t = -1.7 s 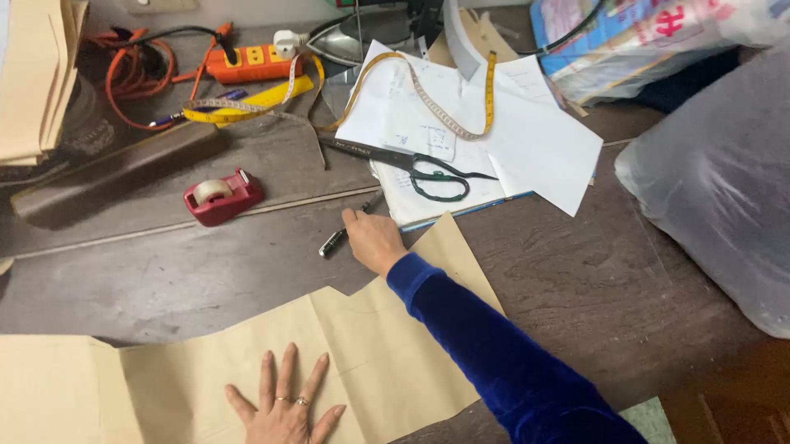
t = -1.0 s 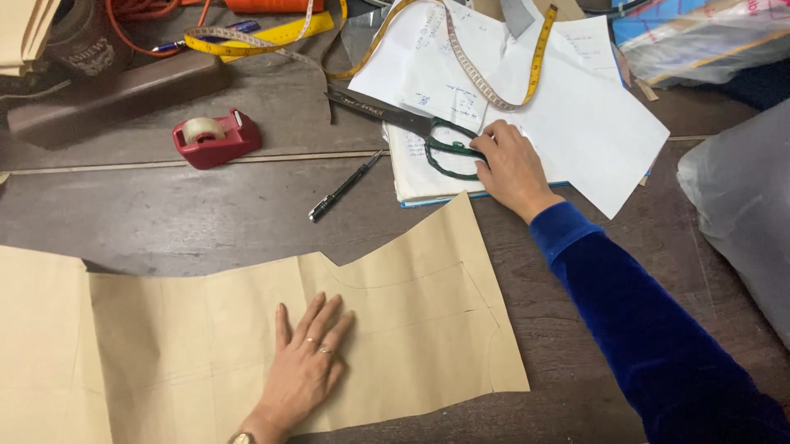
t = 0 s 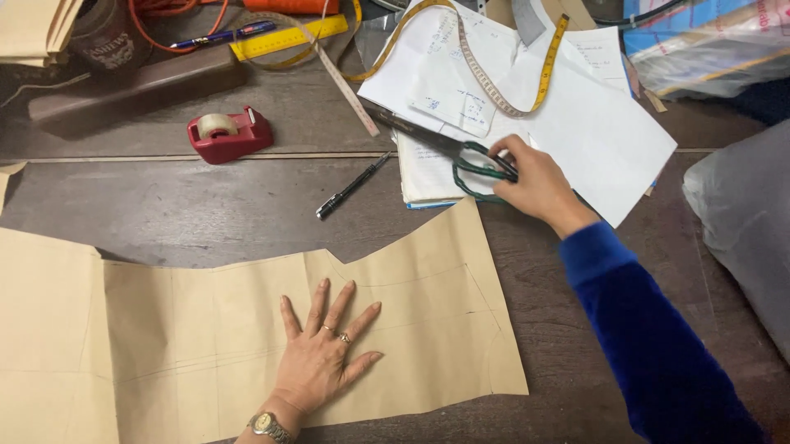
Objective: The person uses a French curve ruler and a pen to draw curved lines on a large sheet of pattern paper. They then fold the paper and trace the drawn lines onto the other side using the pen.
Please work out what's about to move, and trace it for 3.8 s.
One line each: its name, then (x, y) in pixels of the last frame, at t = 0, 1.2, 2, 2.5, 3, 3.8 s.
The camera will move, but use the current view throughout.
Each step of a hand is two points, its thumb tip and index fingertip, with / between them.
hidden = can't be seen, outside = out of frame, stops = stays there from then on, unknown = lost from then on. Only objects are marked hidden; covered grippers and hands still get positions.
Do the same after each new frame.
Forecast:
large green-handled scissors: (452, 149) (592, 314) (492, 316) (487, 319) (385, 315) (403, 299)
large tan pattern paper sheet: (235, 343) (235, 343) (241, 324) (197, 327) (137, 332) (112, 381)
left hand: (379, 357)/(378, 305) (370, 380)/(387, 340) (99, 293)/(85, 250) unknown
right hand: (502, 184)/(493, 158) (555, 359)/(565, 318) (477, 323)/(484, 323) (472, 330)/(476, 327) (380, 330)/(383, 320) (402, 319)/(415, 306)

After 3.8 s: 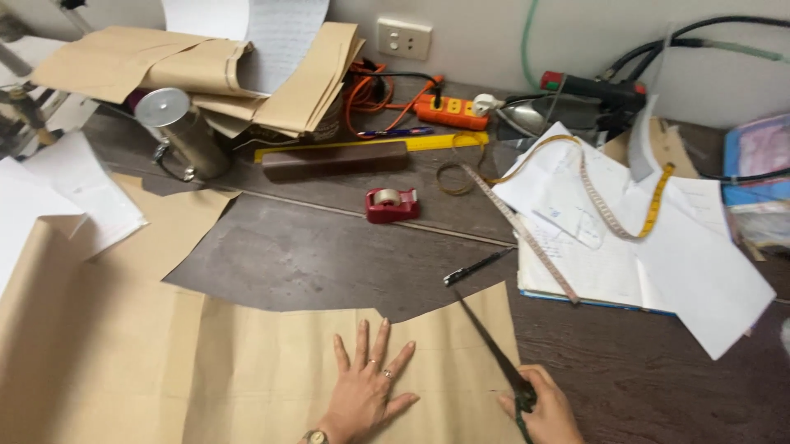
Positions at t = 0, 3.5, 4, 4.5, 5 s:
large green-handled scissors: (511, 374) (632, 337) stops
clear French curve ruler: hidden (594, 354) (490, 395) (564, 391) (562, 374)
large tan pattern paper sheet: (290, 376) (353, 399) stops
left hand: (417, 397)/(412, 344) (469, 426)/(479, 375) (423, 390)/(428, 372) (428, 373)/(436, 334) (432, 373)/(439, 337)
right hand: (499, 393)/(510, 383) outside outside/(602, 435) (691, 414)/(715, 411) (505, 275)/(493, 260)

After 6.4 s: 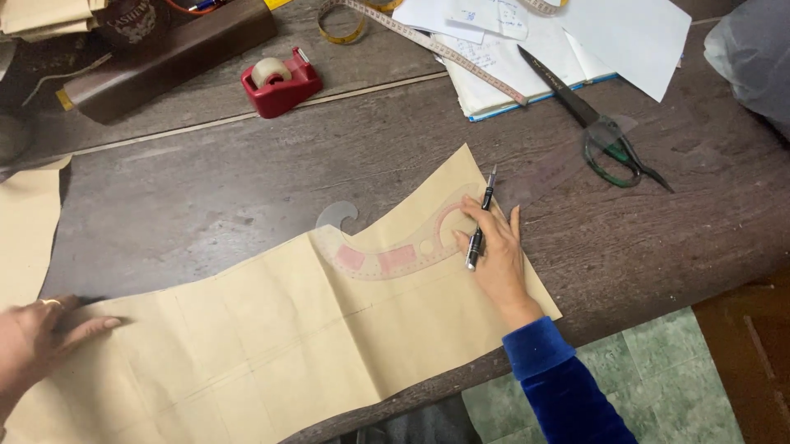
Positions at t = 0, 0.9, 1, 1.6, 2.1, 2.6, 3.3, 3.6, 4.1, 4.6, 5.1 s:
black pen: (481, 220) (455, 213) (465, 208) (459, 206) (453, 202) (457, 209) (448, 210) (449, 208) (451, 208) (448, 207) (434, 217)
clear French curve ruler: (484, 207) (457, 202) (454, 198) (448, 189) (443, 175) (442, 169) (441, 173) (442, 170) (443, 168) (441, 168) (439, 179)
large tan pattern paper sheet: (241, 345) (223, 355) stops
left hand: (115, 329)/(65, 331) (330, 289)/(322, 244) (321, 282)/(313, 236) (314, 261)/(303, 218) (307, 266)/(303, 221) (304, 263)/(310, 224) (304, 264)/(303, 220) (304, 266)/(294, 215) (303, 267)/(294, 215) (303, 262)/(295, 215) (295, 252)/(289, 217)
right hand: (455, 235)/(461, 212) (431, 229)/(435, 203) (438, 223)/(445, 198) (446, 216)/(444, 197) (441, 214)/(438, 195) (450, 213)/(443, 196) (437, 220)/(433, 207) (438, 220)/(435, 206) (441, 216)/(438, 203) (435, 219)/(434, 205) (426, 223)/(419, 219)

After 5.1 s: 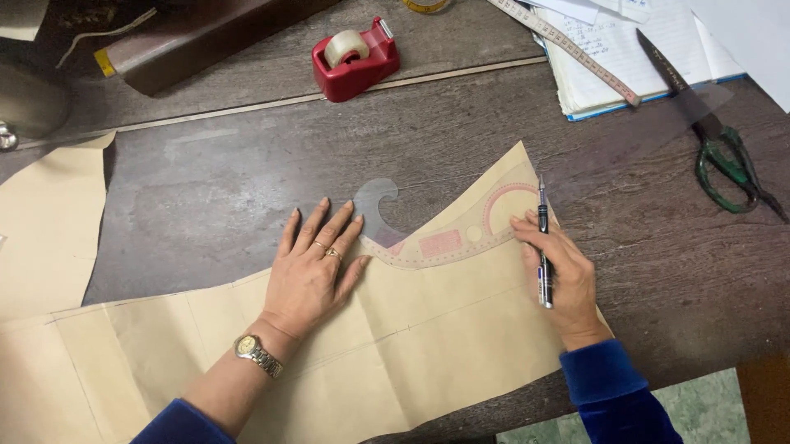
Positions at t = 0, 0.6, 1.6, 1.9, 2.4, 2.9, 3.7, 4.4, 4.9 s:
black pen: (543, 242) (538, 248) (562, 233) (564, 228) (564, 231) (561, 230) (563, 230) (560, 232) (557, 226)
clear French curve ruler: (547, 194) (542, 197) (551, 186) (552, 181) stops
left hand: (367, 258)/(362, 218) (375, 269)/(385, 239) (388, 263)/(400, 235) (377, 262)/(385, 225) (375, 279)/(382, 245) (371, 275)/(383, 244) (367, 271)/(382, 240) stops
right hand: (523, 241)/(513, 235) (519, 245)/(509, 242) (545, 232)/(538, 219) (548, 229)/(541, 217) (542, 234)/(538, 220) (538, 234)/(537, 220) (540, 231)/(535, 220) (540, 232)/(533, 223) (541, 231)/(534, 214)

